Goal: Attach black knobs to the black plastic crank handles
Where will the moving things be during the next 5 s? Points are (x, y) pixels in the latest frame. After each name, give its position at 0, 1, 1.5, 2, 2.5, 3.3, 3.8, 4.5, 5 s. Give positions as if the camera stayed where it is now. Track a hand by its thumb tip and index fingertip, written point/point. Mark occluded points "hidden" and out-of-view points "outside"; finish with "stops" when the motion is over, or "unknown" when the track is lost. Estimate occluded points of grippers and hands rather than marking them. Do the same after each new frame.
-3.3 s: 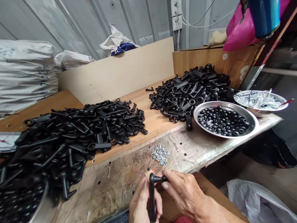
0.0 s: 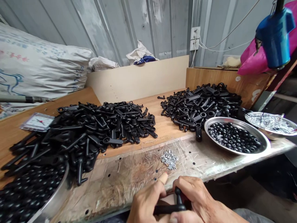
black plastic crank handle: hidden hidden hidden (121, 155) (120, 170) (113, 166) (119, 202) outside outside
small black round knob: hidden hidden hidden (195, 166) (186, 157) (190, 155) (189, 173) (185, 217) (181, 204)
left hand: (173, 208)/(166, 174) (138, 137)/(137, 134) (136, 132)/(134, 131) (129, 159)/(132, 155) (123, 168)/(125, 163) (111, 159)/(112, 158) (128, 200)/(124, 188) outside/(165, 200) unknown
right hand: (171, 219)/(176, 201) (225, 135)/(219, 134) (226, 132)/(224, 133) (195, 173)/(186, 169) (185, 159)/(182, 156) (189, 159)/(186, 154) (190, 159)/(189, 156) (190, 222)/(177, 212) (182, 204)/(173, 204)

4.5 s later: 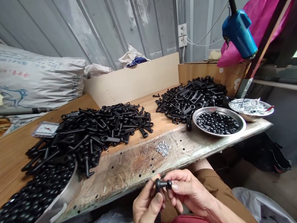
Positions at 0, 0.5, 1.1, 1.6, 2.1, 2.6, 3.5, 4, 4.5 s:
black plastic crank handle: (158, 193) (161, 191) (164, 188) (168, 188) (170, 183) hidden hidden hidden hidden
small black round knob: (169, 185) (168, 178) (167, 173) (170, 177) (174, 173) hidden hidden hidden hidden
black plastic crank handle: (143, 133) (143, 133) (143, 133) (143, 133) (143, 133) (143, 133) (133, 133) (129, 145) (125, 159)
right hand: (172, 187)/(164, 182) (169, 177)/(162, 179) (169, 170)/(159, 175) (167, 212)/(164, 183) (168, 194)/(170, 179) (180, 81)/(182, 69) (213, 123)/(208, 124) (205, 116)/(201, 120) (179, 150)/(176, 149)

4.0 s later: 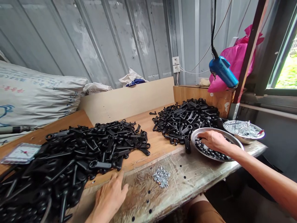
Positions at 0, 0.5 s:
black plastic crank handle: (122, 171) (115, 191)
left hand: (119, 182)/(122, 174) (105, 196)/(116, 184)
right hand: (203, 138)/(200, 141) (181, 181)/(177, 179)

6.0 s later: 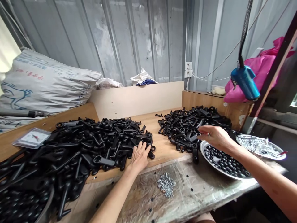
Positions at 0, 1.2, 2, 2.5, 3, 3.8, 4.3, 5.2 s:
black plastic crank handle: hidden (124, 195) outside outside outside outside outside outside
small black round knob: hidden (200, 163) outside outside outside outside outside outside
left hand: (148, 156)/(150, 148) (123, 200)/(126, 197) (158, 221)/(164, 212) outside outside outside outside/(169, 209) outside
right hand: (199, 135)/(198, 135) (202, 162)/(197, 163) (187, 218)/outside (183, 218)/outside (182, 222)/outside outside (180, 222)/outside outside

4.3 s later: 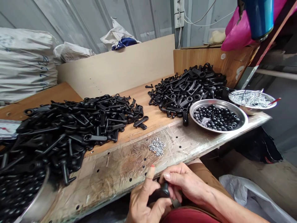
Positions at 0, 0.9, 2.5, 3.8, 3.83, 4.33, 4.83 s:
black plastic crank handle: (159, 195) (165, 198) (117, 153) hidden hidden hidden hidden
black plastic crank handle: (141, 121) (141, 121) (141, 121) (142, 120) (142, 120) (134, 114) (141, 183)
left hand: (165, 199)/(152, 168) (160, 203)/(157, 183) (85, 148)/(86, 145) (143, 122)/(142, 119) (145, 120)/(143, 117) (141, 112)/(139, 120) (142, 177)/(150, 175)
right hand: (164, 174)/(161, 187) (162, 221)/(164, 189) (128, 156)/(130, 150) (208, 115)/(205, 119) (208, 115)/(205, 119) (203, 98)/(200, 104) (173, 172)/(165, 167)

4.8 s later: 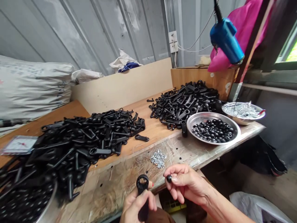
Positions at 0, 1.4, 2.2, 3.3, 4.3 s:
black plastic crank handle: (143, 197) (130, 213) hidden (152, 206) (147, 208)
small black round knob: (169, 178) (164, 199) (161, 190) (159, 191) (156, 193)
left hand: (144, 189)/(151, 187) (135, 209)/(137, 193) unknown
right hand: (171, 182)/(165, 177) (164, 198)/(161, 200) (162, 186)/(158, 192) (158, 182)/(155, 194) (156, 184)/(150, 193)

